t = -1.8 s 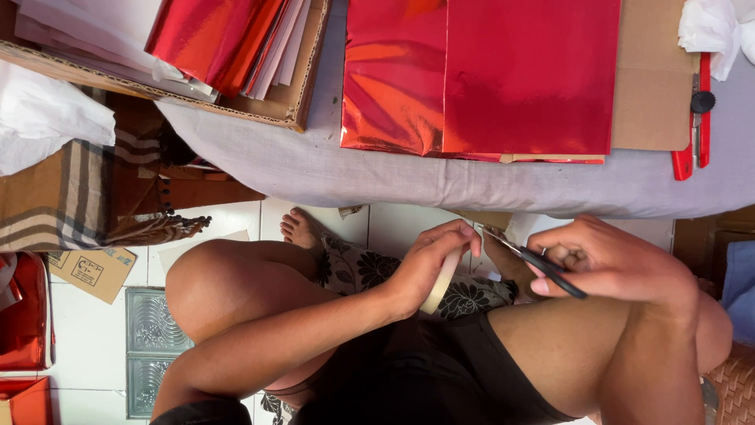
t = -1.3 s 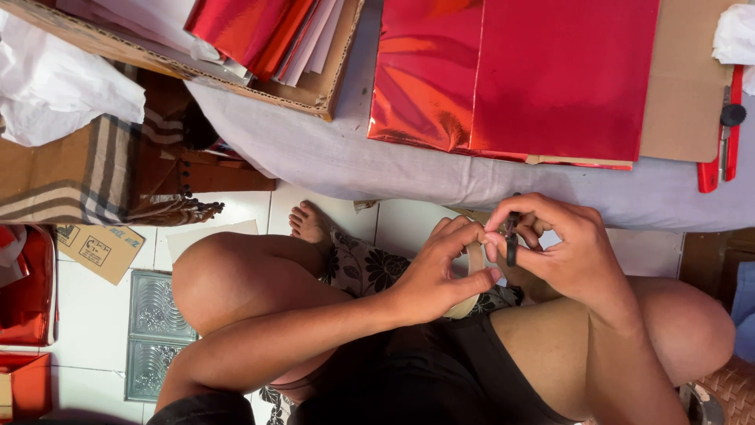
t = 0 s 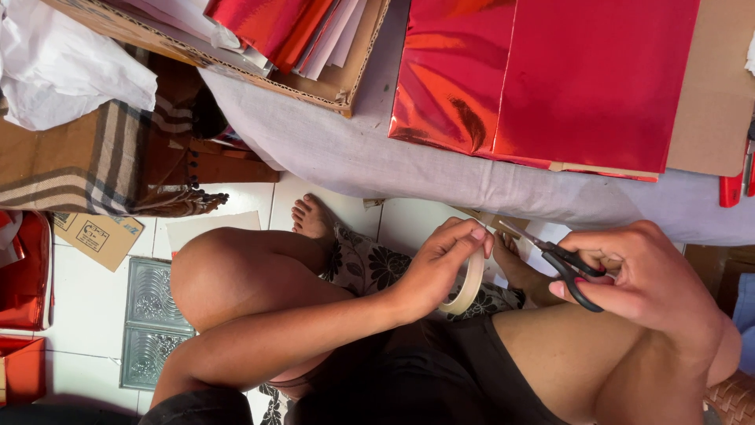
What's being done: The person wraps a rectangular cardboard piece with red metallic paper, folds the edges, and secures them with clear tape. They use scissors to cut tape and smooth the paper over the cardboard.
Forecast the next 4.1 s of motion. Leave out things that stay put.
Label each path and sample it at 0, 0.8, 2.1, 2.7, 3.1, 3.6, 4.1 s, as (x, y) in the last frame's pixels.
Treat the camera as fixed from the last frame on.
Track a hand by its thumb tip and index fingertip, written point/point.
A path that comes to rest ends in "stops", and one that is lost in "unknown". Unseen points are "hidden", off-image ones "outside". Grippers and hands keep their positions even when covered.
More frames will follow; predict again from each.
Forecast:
black and pink scissors: (552, 253) (528, 249) (569, 245) (646, 246) (651, 239) (638, 217) (639, 274)
thin roll of clear tape: (465, 281) (458, 280) (468, 293) (538, 288) (555, 297) (569, 290) (570, 288)
left hand: (479, 230)/(488, 259) (478, 229)/(479, 259) (501, 266)/(500, 279) (574, 274)/(561, 259) (584, 255)/(574, 268) (583, 248)/(593, 270) (588, 241)/(595, 269)
right hand: (553, 290)/(592, 286) (528, 278)/(565, 280) (524, 247)/(538, 235) (606, 222)/(628, 224) (622, 218)/(637, 221) (666, 238)/(656, 197) (637, 296)/(639, 281)

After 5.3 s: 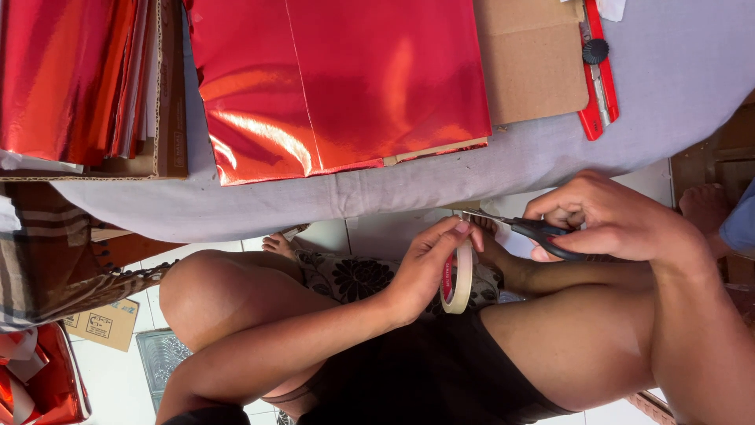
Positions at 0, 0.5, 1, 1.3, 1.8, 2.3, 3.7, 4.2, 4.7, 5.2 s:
black and pink scissors: (527, 228) (511, 231) (523, 242) (409, 259) (310, 222) (316, 212) (370, 252) (360, 252) (373, 250) (460, 249)
thin roll of clear tape: (457, 275) (449, 276) (431, 306) (377, 318) (304, 294) (309, 296) (308, 298) (306, 298) (334, 314) (400, 297)
left hand: (464, 222)/(478, 253) (460, 224)/(471, 254) (462, 282)/(460, 284) (402, 291)/(401, 291) (315, 266)/(322, 255) (309, 244)/(319, 267) (305, 245)/(321, 272) (307, 245)/(321, 272) (353, 289)/(354, 292) (423, 280)/(417, 266)
right hand: (529, 258)/(558, 257) (522, 254)/(535, 261) (486, 279)/(492, 244) (386, 269)/(385, 263) (293, 213)/(286, 216) (301, 198)/(294, 205) (373, 287)/(406, 275) (361, 284)/(403, 257) (357, 272)/(350, 251) (439, 256)/(434, 242)

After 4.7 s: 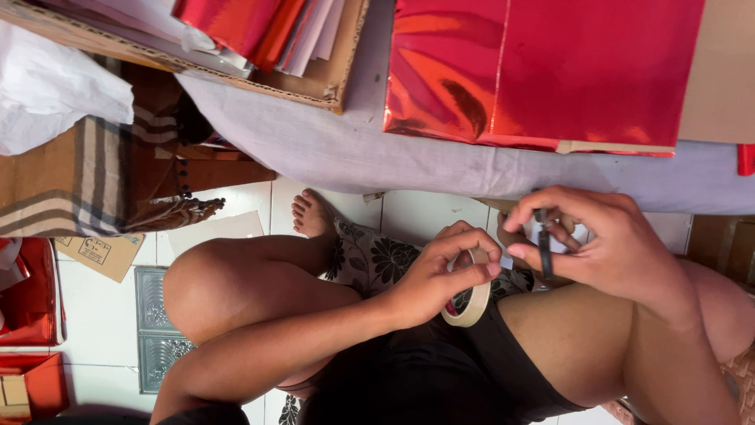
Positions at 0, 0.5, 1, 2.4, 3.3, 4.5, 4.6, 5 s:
black and pink scissors: (544, 234) (651, 255) (727, 216) (705, 245) (746, 250) outside stops
thin roll of clear tape: (467, 289) (565, 291) (649, 284) (700, 272) (683, 285) outside outside outside
left hand: (497, 269)/(495, 271) (577, 274)/(560, 259) (628, 246)/(625, 265) (646, 229)/(642, 261) (649, 287)/(639, 266) (685, 295)/(668, 153) (686, 271)/(674, 180) (673, 218)/(683, 217)
right hand: (512, 253)/(515, 230) (597, 254)/(608, 239) (678, 197)/(693, 204) (661, 281)/(713, 274) (702, 261)/(658, 243) (698, 294)/(689, 272) outside outside

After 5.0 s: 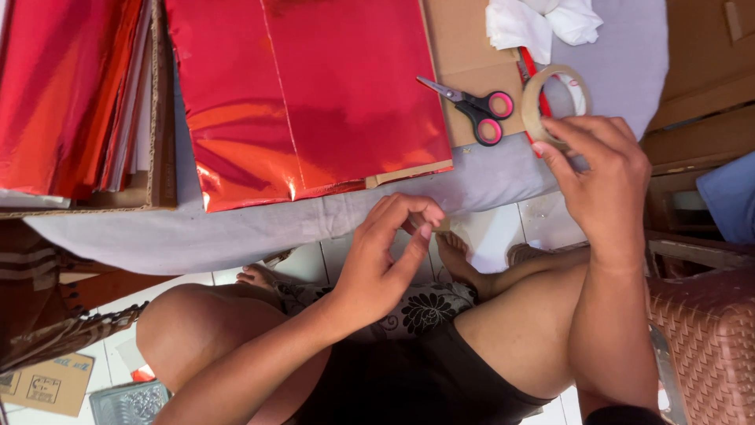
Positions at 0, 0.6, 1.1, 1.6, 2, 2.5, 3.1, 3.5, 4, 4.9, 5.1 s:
cardboard wrapped in red metallic paper: (309, 90) (309, 90) (309, 90) (309, 90) (305, 92) (307, 83) (311, 82) (315, 85) (313, 80) (304, 71) (303, 71)
left hand: (428, 226)/(440, 222) (372, 217)/(389, 221) (373, 223)/(389, 223) (291, 189)/(306, 168) (333, 173)/(317, 129) (337, 196)/(325, 139) (340, 196)/(343, 151) (335, 198)/(346, 161) (331, 188)/(349, 167) (325, 185)/(331, 167) (321, 185)/(327, 167)
right hand: (536, 143)/(544, 119) (471, 192)/(460, 183) (463, 193)/(462, 194) (525, 204)/(527, 201) (467, 147)/(514, 110) (457, 109)/(487, 78) (437, 155)/(479, 112) (439, 160)/(488, 112) (434, 156)/(501, 104) (426, 155)/(489, 103) (420, 159)/(481, 106)

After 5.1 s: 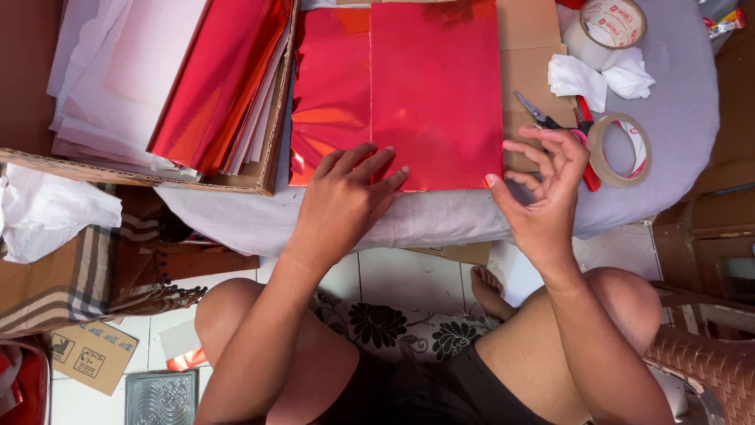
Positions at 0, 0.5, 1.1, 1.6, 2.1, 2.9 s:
left hand: (395, 190)/(403, 175) (396, 192)/(401, 167) (393, 193)/(399, 168) (408, 193)/(415, 164) (423, 194)/(423, 167) (433, 197)/(442, 156)
right hand: (486, 174)/(547, 133) (482, 179)/(536, 137) (479, 183)/(533, 140) (470, 189)/(529, 142) (469, 196)/(529, 141) (495, 166)/(546, 124)

